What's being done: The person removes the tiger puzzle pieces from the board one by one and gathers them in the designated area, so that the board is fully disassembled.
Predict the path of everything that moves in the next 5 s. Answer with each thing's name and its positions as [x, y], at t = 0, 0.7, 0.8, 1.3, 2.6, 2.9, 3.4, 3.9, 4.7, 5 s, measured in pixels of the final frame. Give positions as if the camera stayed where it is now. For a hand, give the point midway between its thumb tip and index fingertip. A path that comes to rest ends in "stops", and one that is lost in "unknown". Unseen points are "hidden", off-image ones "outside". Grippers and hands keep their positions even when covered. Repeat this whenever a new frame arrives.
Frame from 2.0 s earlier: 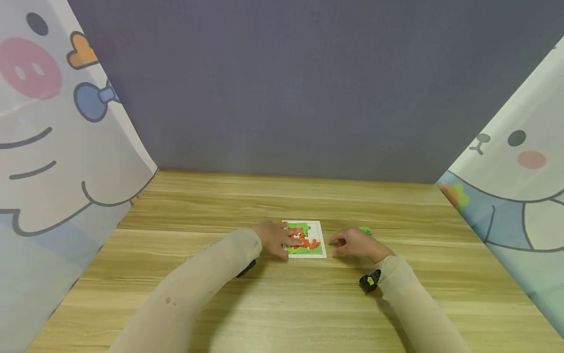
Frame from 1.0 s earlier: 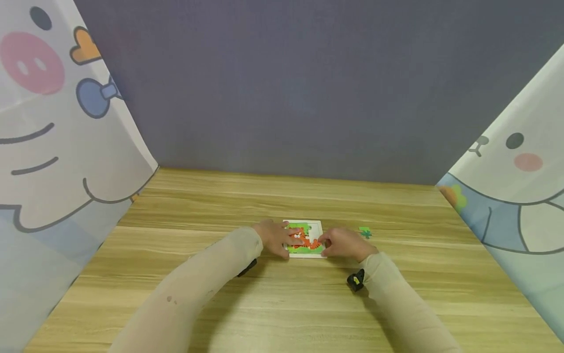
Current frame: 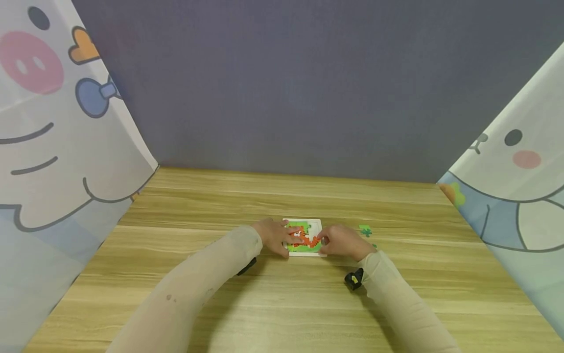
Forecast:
orange and green corner puzzle piece: [316, 245] [315, 245] [315, 245] [314, 244] [313, 244] [314, 243] [317, 242] [322, 243] [338, 245] [345, 247]
right hand: [319, 251] [318, 250] [318, 250] [312, 248] [313, 247] [313, 248] [315, 248] [321, 247] [338, 248] [345, 249]

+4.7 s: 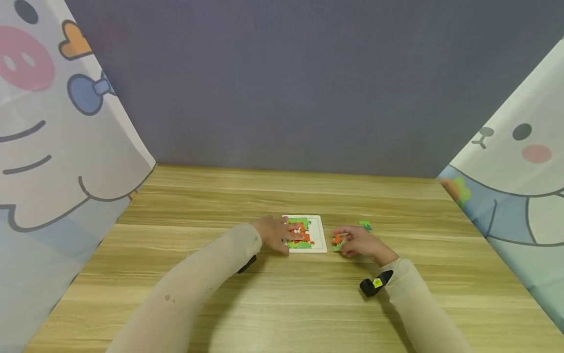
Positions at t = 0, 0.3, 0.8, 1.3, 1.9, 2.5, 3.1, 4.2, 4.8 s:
orange and green corner puzzle piece: [337, 242] [345, 244] [353, 246] [362, 249] [373, 256] [376, 263] [378, 266] stops
right hand: [338, 245] [345, 246] [354, 248] [364, 251] [377, 257] [380, 265] [380, 269] [380, 269] [366, 256]

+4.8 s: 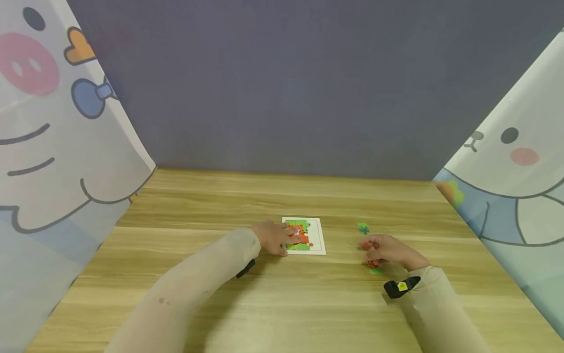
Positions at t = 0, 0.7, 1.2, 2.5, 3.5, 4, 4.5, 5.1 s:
green edge puzzle piece with orange patch: [301, 224] [301, 224] [301, 224] [301, 224] [299, 225] [301, 225] [310, 225] [327, 225]
right hand: [364, 256] [331, 235] [315, 228] [303, 229] [303, 229] [306, 228] [315, 227] [333, 226]

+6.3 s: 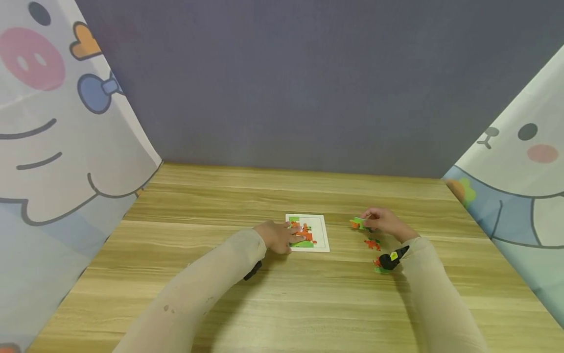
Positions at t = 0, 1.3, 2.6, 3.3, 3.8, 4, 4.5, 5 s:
green edge puzzle piece with orange patch: [357, 224] [383, 227] [386, 222] stops
right hand: [363, 224] [392, 227] [395, 221] [394, 221] unknown

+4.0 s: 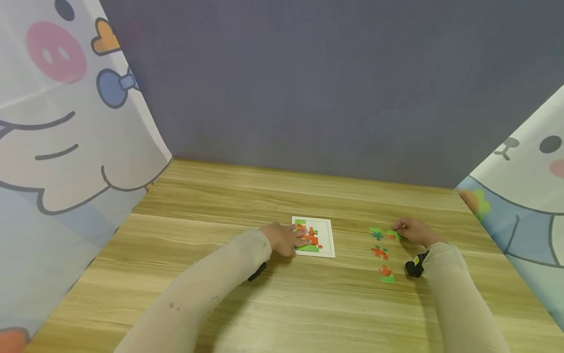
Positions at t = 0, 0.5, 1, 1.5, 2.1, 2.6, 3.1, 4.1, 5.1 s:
right hand: [403, 235] [377, 230] [339, 230] [320, 235] [313, 237] stops

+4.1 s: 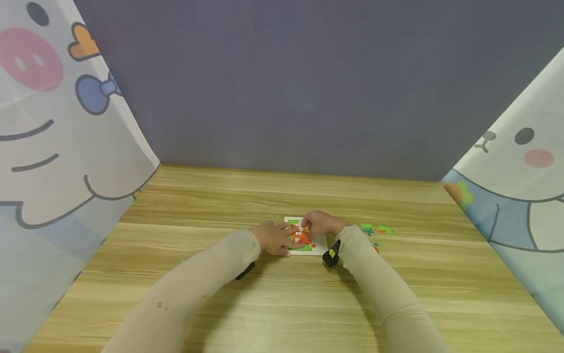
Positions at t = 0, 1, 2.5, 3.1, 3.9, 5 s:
orange tiger body puzzle piece: [303, 234] [303, 235] [305, 231] [311, 230] [331, 228] [365, 237]
right hand: [306, 238] [306, 236] [304, 233] [308, 226] [331, 222] [367, 232]

